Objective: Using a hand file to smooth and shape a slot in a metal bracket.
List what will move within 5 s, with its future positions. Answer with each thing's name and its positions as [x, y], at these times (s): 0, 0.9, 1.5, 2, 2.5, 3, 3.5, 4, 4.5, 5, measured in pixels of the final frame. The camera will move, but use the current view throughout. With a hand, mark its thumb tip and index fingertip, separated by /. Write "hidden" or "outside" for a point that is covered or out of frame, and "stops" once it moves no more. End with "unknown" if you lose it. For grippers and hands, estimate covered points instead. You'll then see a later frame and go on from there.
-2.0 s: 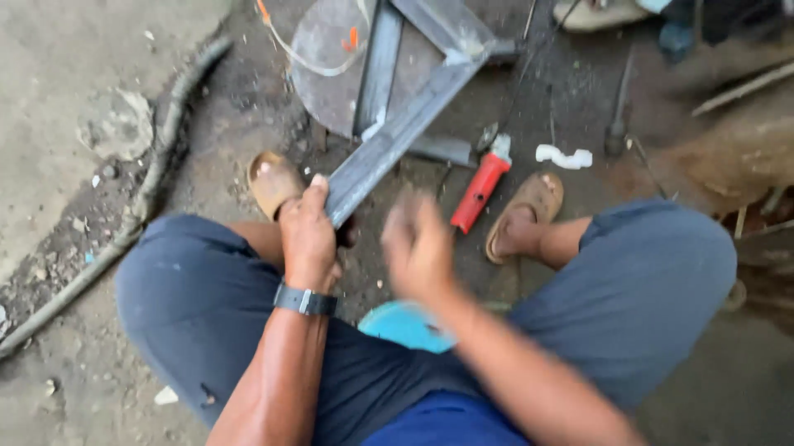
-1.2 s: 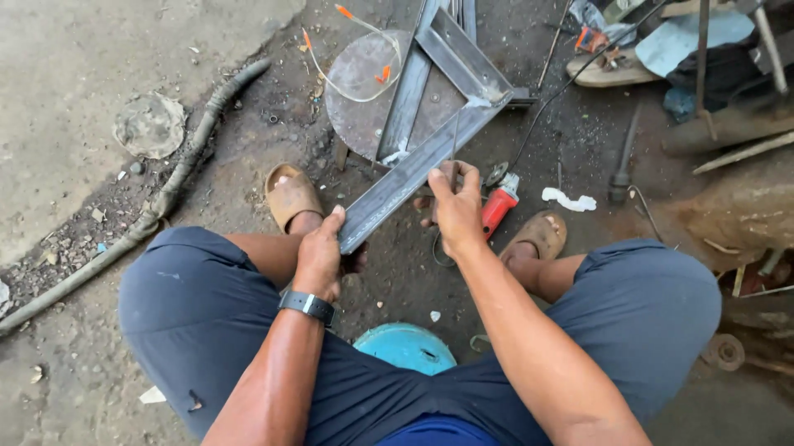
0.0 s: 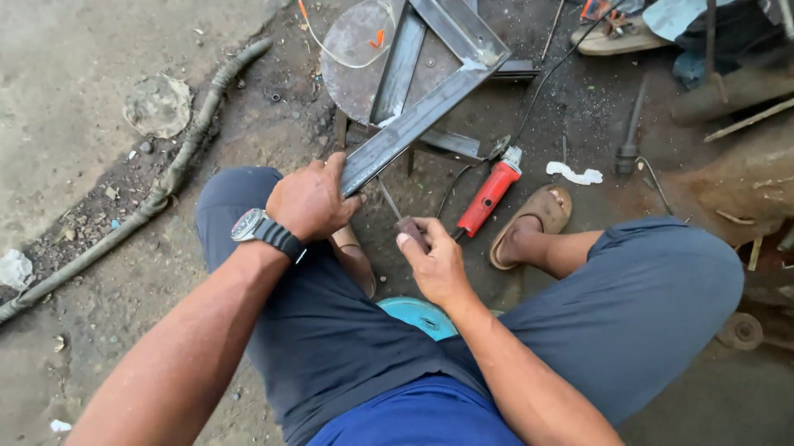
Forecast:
hand file with wooden handle: [402, 222] [377, 207] [383, 215] [378, 212] [371, 200] [375, 191] [378, 181] [387, 194] [378, 213] [392, 189]
left hand: [359, 201]/[338, 169] [349, 198]/[341, 188] [350, 197]/[344, 185] stops
right hand: [403, 237]/[408, 224] [378, 227]/[385, 207] [373, 226]/[384, 204] [370, 221]/[383, 205] [369, 214]/[378, 187] [369, 202]/[377, 190] [375, 201]/[381, 191] [378, 199]/[387, 192] [382, 204]/[387, 211] [383, 201]/[394, 189]

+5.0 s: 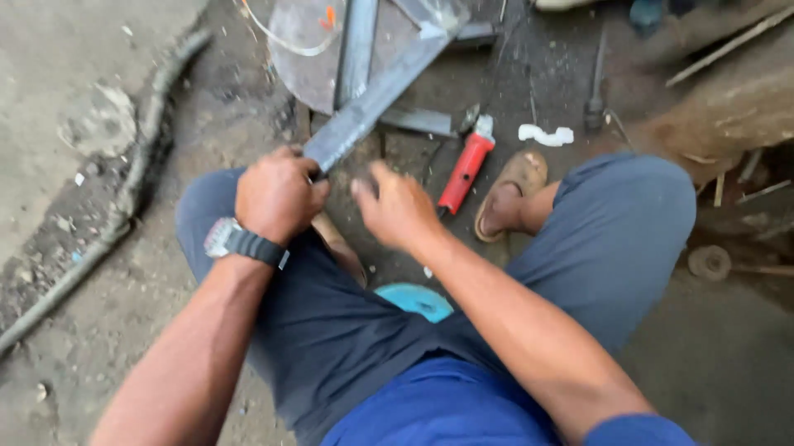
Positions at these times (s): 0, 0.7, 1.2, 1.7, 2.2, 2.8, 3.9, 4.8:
hand file with wooden handle: [368, 181] [381, 189] [391, 193] [369, 175] [367, 175] [370, 175] [362, 194] [363, 195]
left hand: [328, 188]/[317, 179] [331, 192]/[321, 182] [330, 188]/[324, 168] [329, 186]/[324, 166] [329, 188]/[325, 165] [327, 188]/[330, 166] [330, 180]/[322, 170] [332, 182]/[324, 172]
right hand: [361, 195]/[371, 181] [375, 185]/[385, 180] [378, 215]/[382, 199] [352, 203]/[349, 162] [348, 200]/[345, 164] [354, 192]/[344, 166] [364, 206]/[366, 191] [357, 203]/[362, 190]

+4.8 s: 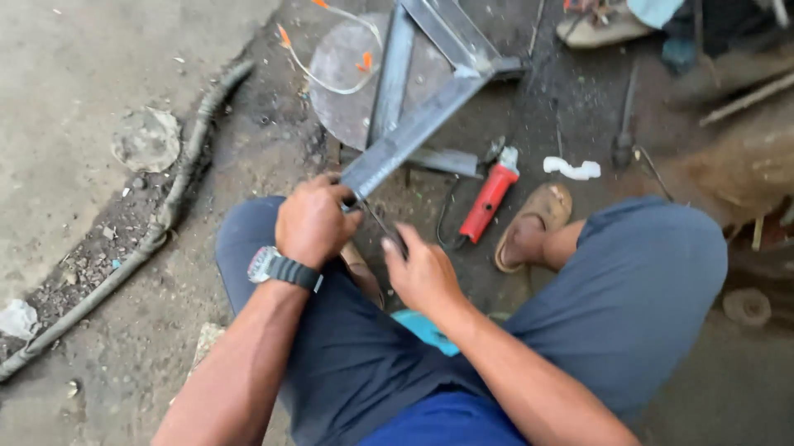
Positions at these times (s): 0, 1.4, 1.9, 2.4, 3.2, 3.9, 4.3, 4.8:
slotted steel angle bracket: [426, 120] [425, 130] [427, 116] [445, 123] [457, 144] [434, 176] [444, 168] [530, 141]
hand file with wooden handle: [388, 230] [387, 231] [392, 234] [415, 250] [526, 130] hidden hidden [571, 139]
slotted steel angle bracket: [393, 72] [393, 72] [393, 72] [393, 72] [393, 72] [393, 72] [429, 70] outside
left hand: [359, 216]/[352, 205] [365, 213]/[355, 202] [363, 209]/[352, 198] [378, 209]/[367, 199] [390, 182]/[378, 182] [425, 183]/[416, 176] [450, 194]/[443, 197] [449, 251]/[441, 211]
right hand: [382, 239]/[387, 225] [384, 240]/[394, 219] [385, 244]/[395, 224] [409, 261]/[419, 250] [509, 124]/[512, 139] [455, 168]/[460, 186] [438, 195]/[441, 198] [529, 151]/[545, 133]

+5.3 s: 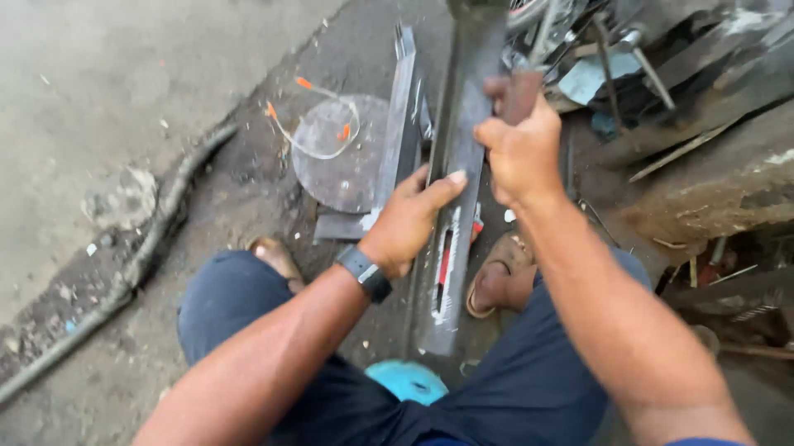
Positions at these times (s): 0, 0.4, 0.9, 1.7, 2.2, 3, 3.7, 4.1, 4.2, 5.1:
slotted steel angle bracket: [468, 130] [314, 63] [255, 91] [258, 113] [253, 113] [223, 73] [204, 106] [209, 110] [214, 115] [215, 117]
hand file with wooden handle: [527, 81] [496, 100] [481, 109] [478, 118] [470, 119] [461, 170] [454, 186] [452, 178] [453, 174] [450, 167]
left hand: [461, 176]/[466, 174] [361, 95]/[353, 92] [315, 102]/[302, 104] [316, 118]/[311, 122] [309, 118]/[302, 120] [235, 94]/[280, 66] [247, 107]/[283, 65] [265, 108]/[287, 73] [273, 113]/[289, 81] [259, 118]/[286, 94]
right hand: [480, 124]/[491, 83] [459, 130]/[465, 107] [461, 143]/[447, 127] [443, 157]/[446, 140] [441, 155]/[440, 142] [414, 212]/[423, 190] [412, 228]/[422, 197] [416, 222]/[421, 194] [419, 217]/[422, 193] [424, 207]/[419, 188]

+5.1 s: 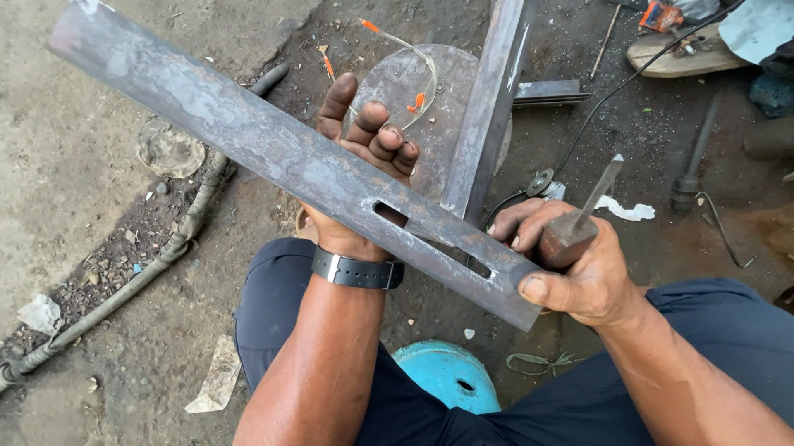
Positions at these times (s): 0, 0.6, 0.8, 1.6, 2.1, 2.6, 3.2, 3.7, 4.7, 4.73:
slotted steel angle bracket: [254, 136] [249, 134] [253, 134] [267, 143] [275, 125] [347, 94] [381, 125] [342, 150] [340, 125] [340, 121]
hand file with wooden handle: [574, 229] [565, 211] [565, 211] [575, 224] [544, 234] [539, 255] [513, 357] [495, 423] [494, 413] [507, 407]
left hand: [312, 127]/[348, 86] [305, 135]/[340, 101] [302, 137]/[342, 103] [291, 141]/[351, 88] [292, 126]/[341, 90] [348, 88]/[369, 84] [356, 110]/[420, 132] [320, 134]/[398, 150] [329, 138]/[377, 127] [328, 141]/[375, 126]
right hand: [527, 284]/[519, 243] [535, 260]/[513, 228] [535, 261]/[513, 229] [531, 284]/[516, 239] [515, 290]/[498, 252] [509, 310]/[500, 267] [530, 391]/[542, 341] outside/[522, 403] outside/[533, 422] outside/[555, 418]

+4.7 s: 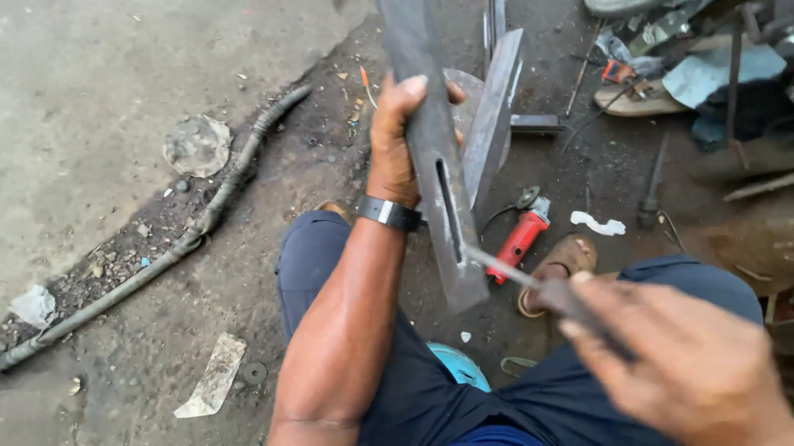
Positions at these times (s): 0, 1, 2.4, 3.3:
hand file with wooden handle: [543, 290] hidden [485, 205] [487, 197]
left hand: [417, 90]/[442, 90] [452, 101]/[443, 63] [409, 88]/[461, 83] [414, 94]/[461, 101]
right hand: [572, 328]/[583, 283] [506, 275]/[492, 246] [451, 254]/[471, 202] [469, 249]/[481, 203]

